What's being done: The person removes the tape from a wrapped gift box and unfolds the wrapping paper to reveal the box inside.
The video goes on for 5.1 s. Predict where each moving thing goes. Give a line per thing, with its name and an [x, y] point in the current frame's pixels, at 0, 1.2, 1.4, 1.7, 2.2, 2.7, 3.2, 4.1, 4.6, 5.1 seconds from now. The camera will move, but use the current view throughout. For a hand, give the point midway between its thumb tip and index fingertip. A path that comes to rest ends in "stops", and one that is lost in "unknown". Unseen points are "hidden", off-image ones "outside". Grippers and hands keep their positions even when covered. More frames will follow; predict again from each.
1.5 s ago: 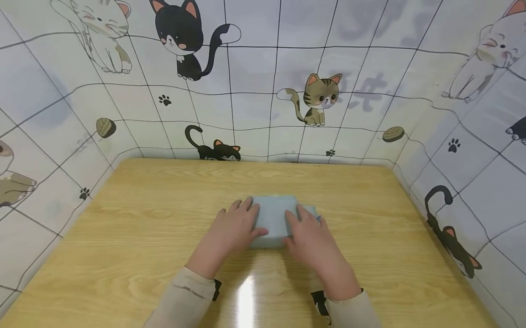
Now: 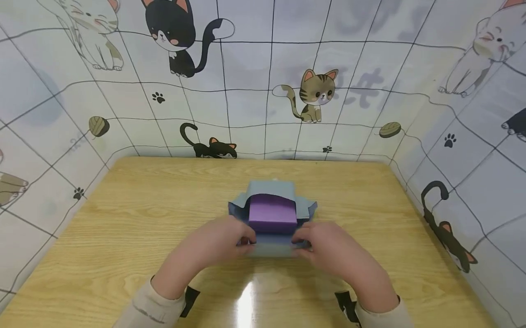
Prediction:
blue wrapping paper: [272, 228] [275, 244] [276, 243] [272, 243] [277, 239] [276, 237] [275, 234] [267, 235] stops
left hand: [256, 252] [248, 241] [249, 227] [253, 203] [250, 179] [254, 192] [244, 189] [244, 192] [241, 196] [235, 241]
right hand: [296, 252] [306, 256] [303, 227] [282, 216] [293, 177] [300, 179] [298, 187] [298, 194] [301, 194] [304, 238]

